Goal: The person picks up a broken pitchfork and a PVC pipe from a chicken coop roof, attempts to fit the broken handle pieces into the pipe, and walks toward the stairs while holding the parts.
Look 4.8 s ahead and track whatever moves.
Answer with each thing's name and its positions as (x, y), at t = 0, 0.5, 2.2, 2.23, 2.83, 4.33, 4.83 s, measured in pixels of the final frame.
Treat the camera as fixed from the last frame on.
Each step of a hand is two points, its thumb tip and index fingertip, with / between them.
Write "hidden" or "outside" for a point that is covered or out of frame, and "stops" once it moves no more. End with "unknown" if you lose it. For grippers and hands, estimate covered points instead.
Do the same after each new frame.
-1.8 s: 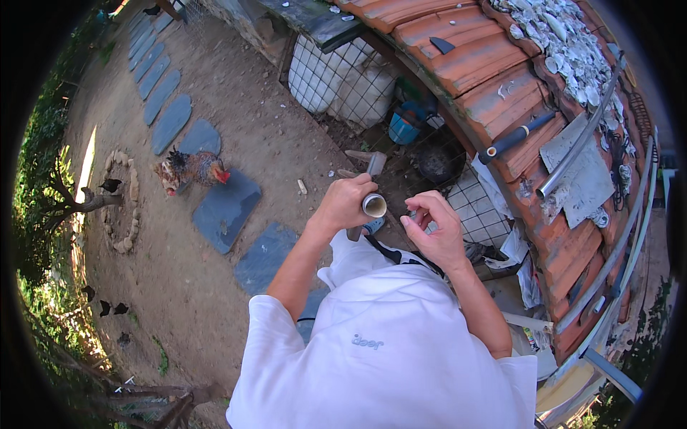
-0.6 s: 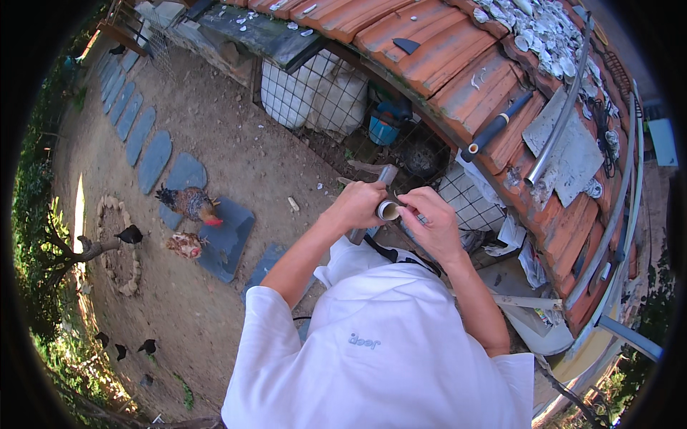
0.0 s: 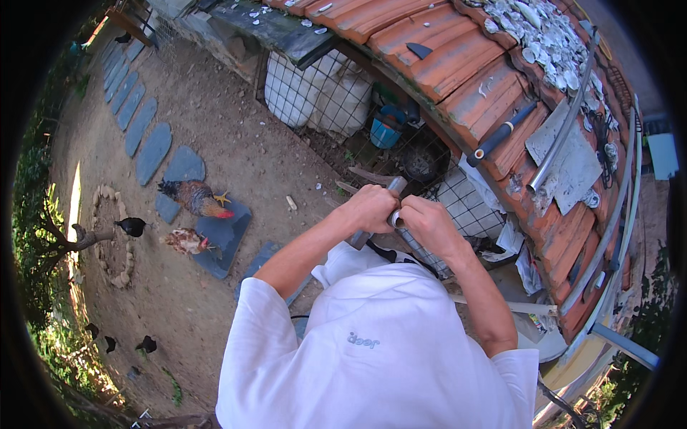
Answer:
metal pitchfork head: (392, 206) (396, 209) (398, 198) (397, 198) (361, 182) (317, 186) (318, 234)
broken wooden handle stub: hidden hidden hidden hidden (418, 177) (420, 306) (354, 220)
left hand: (391, 223)/(389, 213) (392, 224)/(393, 211) (395, 215)/(390, 201) (396, 216)/(391, 202) (368, 195)/(360, 182) (330, 185)/(319, 179) (331, 232)/(318, 225)
right hand: (406, 220)/(409, 218) (413, 229)/(418, 228) (408, 216)/(418, 215) (409, 216)/(419, 215) (437, 190)/(440, 197) (446, 320)/(446, 319) (468, 301)/(467, 306)

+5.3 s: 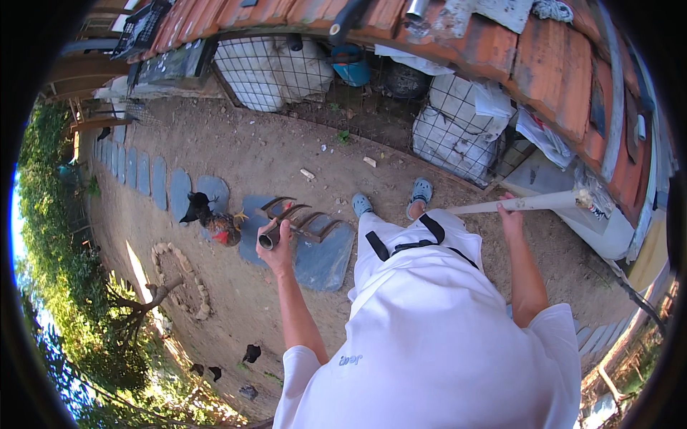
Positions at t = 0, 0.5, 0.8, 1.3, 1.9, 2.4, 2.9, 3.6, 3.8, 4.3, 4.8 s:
metal pitchfork head: (284, 227) (272, 230) (279, 223) (299, 225) (307, 224) (296, 219) (287, 237) (230, 265) (217, 264) (186, 275) (163, 271)
long white pole handle: (505, 205) (425, 159) (387, 203) (448, 234) (483, 242) (396, 254) (374, 254) (361, 197) (355, 181) (273, 162) (199, 171)
left hand: (286, 221)/(277, 220) (286, 225)/(272, 219) (291, 223)/(280, 220) (307, 232)/(303, 226) (315, 229)/(312, 223) (305, 228)/(307, 227) (297, 245)/(290, 240) (235, 258)/(228, 258) (221, 256)/(215, 258) (187, 266)/(185, 269) (163, 264)/(164, 268)
right hand: (498, 204)/(504, 194) (411, 169)/(421, 151) (340, 178)/(356, 162) (400, 225)/(406, 214) (353, 238)/(359, 227) (341, 245)/(347, 232) (349, 249)/(350, 237) (352, 192)/(356, 186) (347, 177)/(352, 173) (271, 161)/(279, 162) (206, 181)/(211, 177)

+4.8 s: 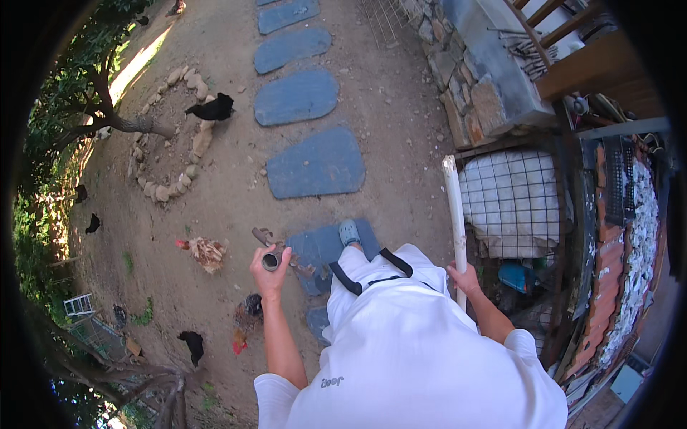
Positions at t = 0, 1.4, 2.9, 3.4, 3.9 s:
metal pitchfork head: (273, 255) (231, 72) outside outside outside
long white pole handle: (460, 257) (358, 47) outside outside outside
left hand: (288, 252)/(274, 249) (235, 67)/(230, 72) outside outside outside
right hand: (449, 268)/(451, 267) (355, 55)/(360, 60) outside outside outside

